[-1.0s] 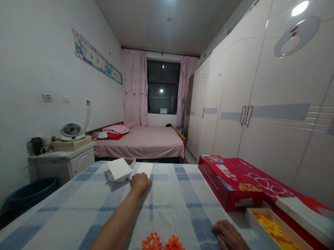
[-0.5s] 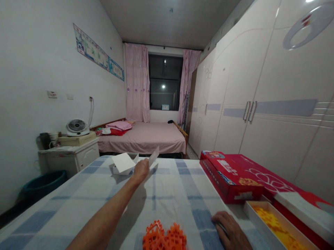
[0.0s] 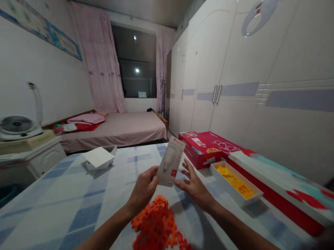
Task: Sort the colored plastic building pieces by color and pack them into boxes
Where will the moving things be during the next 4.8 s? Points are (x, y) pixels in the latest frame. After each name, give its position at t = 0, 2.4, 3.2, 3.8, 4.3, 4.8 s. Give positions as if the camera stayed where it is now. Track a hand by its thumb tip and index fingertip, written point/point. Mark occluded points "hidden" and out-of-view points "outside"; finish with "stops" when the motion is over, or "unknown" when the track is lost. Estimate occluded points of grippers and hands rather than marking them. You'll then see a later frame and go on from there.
white box lid with red label: (171, 162) (239, 181) stops
white box lid with pink and blue print: (98, 157) (102, 155) (141, 166) (159, 166) (154, 159) (128, 166)
small white cardboard box: (102, 162) (103, 162) (145, 173) (164, 177) (161, 171) (161, 171)
left hand: (159, 177)/(166, 170) (91, 170)/(94, 162) (143, 180)/(144, 182) (156, 180)/(158, 173) (146, 160)/(146, 158) (120, 170)/(119, 168)
right hand: (177, 179)/(184, 160) (192, 187)/(189, 183) (192, 186)/(188, 183) (192, 187)/(187, 184) (191, 186)/(187, 183) outside/(150, 245)

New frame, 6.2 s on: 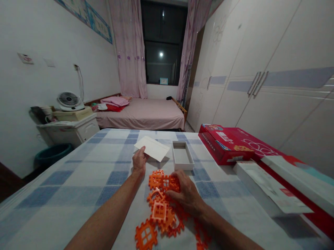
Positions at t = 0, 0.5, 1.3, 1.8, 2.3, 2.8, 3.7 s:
bunch of orange building pieces: (172, 184) (185, 149) (180, 155) (180, 155) (180, 155) (180, 155) hidden
bunch of orange building pieces: (201, 235) (201, 235) (201, 235) (198, 234) (200, 232) (189, 207) (179, 156)
right hand: (169, 191)/(170, 180) (182, 147)/(186, 145) (205, 229)/(199, 211) (201, 239)/(197, 222) (199, 227)/(198, 222) (191, 209)/(185, 203) (175, 186)/(172, 180)

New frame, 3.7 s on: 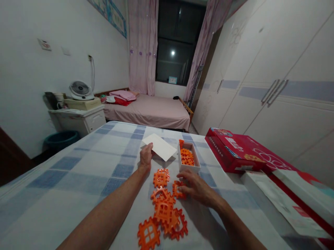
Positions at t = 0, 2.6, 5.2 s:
white box lid with pink and blue print: (160, 147) (150, 145) (152, 147)
bunch of orange building pieces: (161, 178) (191, 154) hidden
bunch of orange building pieces: (177, 224) (177, 224) (184, 166)
left hand: (154, 144)/(154, 144) (145, 144)/(145, 141) (147, 144)/(148, 142)
right hand: (181, 187)/(177, 180) (189, 156)/(188, 149) (182, 167)/(184, 164)

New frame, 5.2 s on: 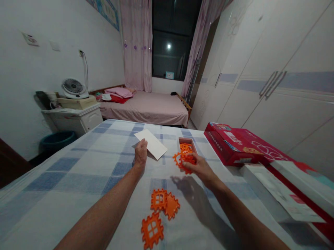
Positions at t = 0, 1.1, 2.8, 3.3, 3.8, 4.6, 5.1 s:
bunch of orange building pieces: (184, 161) (186, 151) hidden hidden hidden hidden hidden
bunch of orange building pieces: (165, 203) (165, 203) (189, 150) (186, 150) hidden hidden hidden
orange square window piece: (152, 230) (152, 230) (152, 230) (152, 230) (131, 212) (187, 152) hidden
right hand: (182, 163)/(183, 159) (190, 154)/(187, 152) (188, 156)/(188, 147) (188, 156)/(186, 152) (133, 220)/(136, 208) (189, 150)/(190, 147) (200, 156)/(198, 153)

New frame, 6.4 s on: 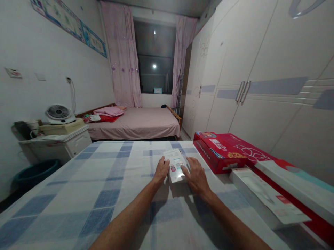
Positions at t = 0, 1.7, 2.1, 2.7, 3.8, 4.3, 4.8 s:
white box lid with pink and blue print: (176, 165) (244, 193) (249, 195) stops
small white cardboard box: (178, 174) (248, 206) (247, 204) stops
right hand: (183, 168)/(183, 161) (256, 230)/(248, 211) (235, 212)/(229, 197) (170, 183)/(164, 179) stops

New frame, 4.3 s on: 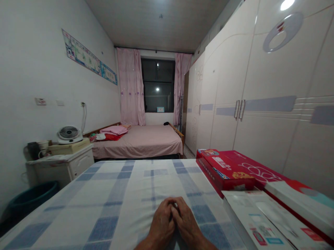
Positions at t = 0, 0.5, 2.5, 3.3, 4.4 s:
white box lid with pink and blue print: (256, 222) (256, 222) (184, 213) (98, 213) outside
small white cardboard box: (249, 230) (249, 230) (182, 229) (170, 217) (69, 212)
pile of orange building pieces: hidden hidden hidden (177, 210) (91, 220)
right hand: (173, 208)/(167, 204) (174, 208)/(167, 204) (192, 249)/(189, 212) (181, 232)/(190, 202) (112, 219)/(88, 219)

